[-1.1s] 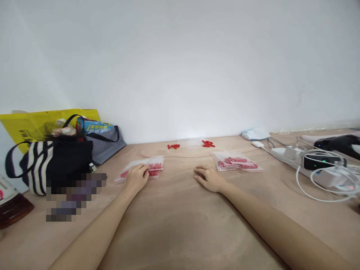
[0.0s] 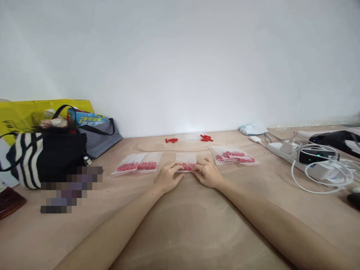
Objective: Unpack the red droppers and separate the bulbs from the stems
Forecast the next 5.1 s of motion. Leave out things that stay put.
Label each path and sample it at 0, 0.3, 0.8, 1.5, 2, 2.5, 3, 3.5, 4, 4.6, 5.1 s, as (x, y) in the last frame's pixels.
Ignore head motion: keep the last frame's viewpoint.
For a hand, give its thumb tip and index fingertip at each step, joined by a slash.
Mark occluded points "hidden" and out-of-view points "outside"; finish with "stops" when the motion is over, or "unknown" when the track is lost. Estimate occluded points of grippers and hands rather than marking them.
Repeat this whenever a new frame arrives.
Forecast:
clear zip bag: (186, 163) (187, 161) (187, 162) (188, 162) (188, 162) (188, 161) (181, 168) (184, 174) stops
left hand: (184, 175)/(185, 172) (186, 170)/(181, 174) (185, 167)/(177, 162) (188, 169)/(179, 161) (187, 171)/(180, 162) (184, 173)/(180, 158) (175, 165)/(179, 161) (182, 174)/(183, 165) (180, 173)/(180, 165) stops
right hand: (194, 171)/(194, 174) (196, 170)/(195, 172) (189, 173)/(191, 171) (192, 169)/(193, 173) (189, 171)/(187, 170) (188, 167)/(189, 170) (194, 170)/(190, 176) (192, 177)/(191, 177) (189, 179)/(188, 170) (186, 182)/(186, 167) (188, 175)/(183, 168)

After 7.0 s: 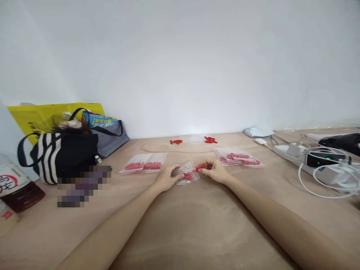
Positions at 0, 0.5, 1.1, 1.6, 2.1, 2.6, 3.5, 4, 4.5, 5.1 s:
bunch of red-bulb droppers: (197, 170) (203, 172) (213, 155) (208, 160) stops
bunch of red-bulb droppers: hidden hidden hidden hidden hidden hidden (194, 170) (197, 170) (221, 143) (211, 159)
right hand: (199, 171)/(198, 168) (200, 177)/(196, 168) (212, 156)/(209, 153) (203, 162)/(205, 154) (207, 160)/(207, 155) (194, 176)/(191, 170) (194, 174)/(194, 172) (196, 175)/(195, 172) (220, 145)/(218, 144) (214, 162)/(208, 161)

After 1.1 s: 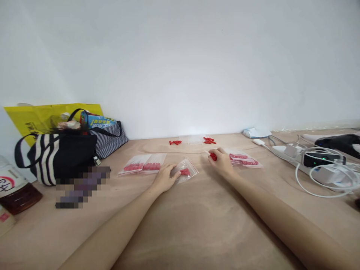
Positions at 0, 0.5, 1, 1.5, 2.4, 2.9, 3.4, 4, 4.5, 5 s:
bunch of red-bulb droppers: (213, 156) (207, 161) stops
bunch of red-bulb droppers: hidden hidden hidden hidden (194, 171) (196, 171) (220, 144) (210, 159) stops
right hand: (211, 156)/(208, 154) (202, 162)/(204, 155) (206, 161)/(206, 156) (194, 176)/(191, 171) (193, 174)/(194, 173) (196, 175)/(194, 173) (219, 145)/(218, 144) (214, 163)/(208, 161) (207, 164)/(204, 165) (207, 162)/(204, 163)

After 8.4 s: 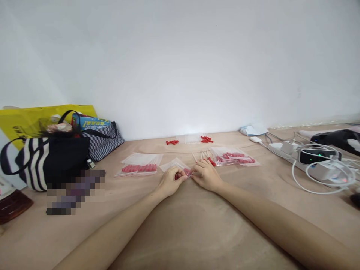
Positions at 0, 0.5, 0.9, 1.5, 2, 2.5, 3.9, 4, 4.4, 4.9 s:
clear zip bag: (176, 169) (177, 169) (177, 168) (177, 168) (177, 168) (178, 167) (180, 181) stops
left hand: (186, 177)/(184, 178) (187, 179)/(184, 178) (190, 175)/(188, 177) (191, 173)/(189, 176) (188, 174)/(188, 178) (183, 168)/(185, 169) (179, 187)/(186, 174) (180, 187)/(186, 175) (180, 186)/(186, 173) (179, 185)/(183, 173)
right hand: (192, 176)/(191, 174) (193, 175)/(193, 175) (195, 174)/(196, 176) (194, 172)/(197, 176) (192, 174)/(192, 176) (193, 175)/(192, 177) (189, 178)/(192, 183) (190, 179)/(194, 185) (188, 190)/(191, 183) (183, 191)/(186, 180)

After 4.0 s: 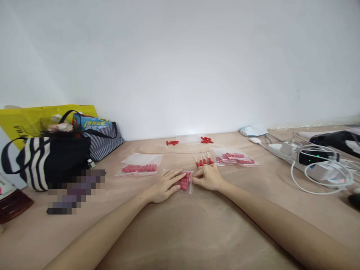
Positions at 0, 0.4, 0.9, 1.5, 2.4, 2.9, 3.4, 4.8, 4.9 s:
bunch of red-bulb droppers: hidden hidden hidden (185, 178) (193, 177) (213, 150) (205, 159) (208, 163) (208, 163)
right hand: (191, 179)/(194, 185) (188, 190)/(191, 183) (183, 190)/(186, 180) (184, 189)/(185, 180) (189, 186)/(189, 178) (212, 150)/(215, 148) (204, 162)/(201, 159) (187, 185)/(190, 181) (188, 185)/(189, 182)

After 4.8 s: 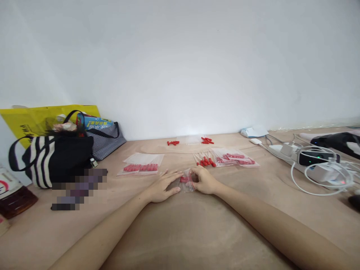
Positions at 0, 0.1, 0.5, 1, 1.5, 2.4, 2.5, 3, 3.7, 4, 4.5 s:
clear zip bag: (183, 181) (183, 181) (184, 183) (184, 183) (185, 182) (185, 182) (185, 182) (184, 182) (137, 155) (141, 155) (141, 155)
bunch of red-bulb droppers: (185, 178) (185, 179) (193, 179) (209, 158) (210, 160) stops
right hand: (188, 185)/(190, 181) (188, 185)/(190, 182) (193, 187)/(194, 183) (208, 155)/(209, 154) (211, 157)/(207, 155) (211, 166)/(206, 159) (210, 166)/(206, 161) (199, 176)/(196, 170) (196, 180)/(193, 175) (196, 181)/(193, 176) (197, 181)/(194, 178)

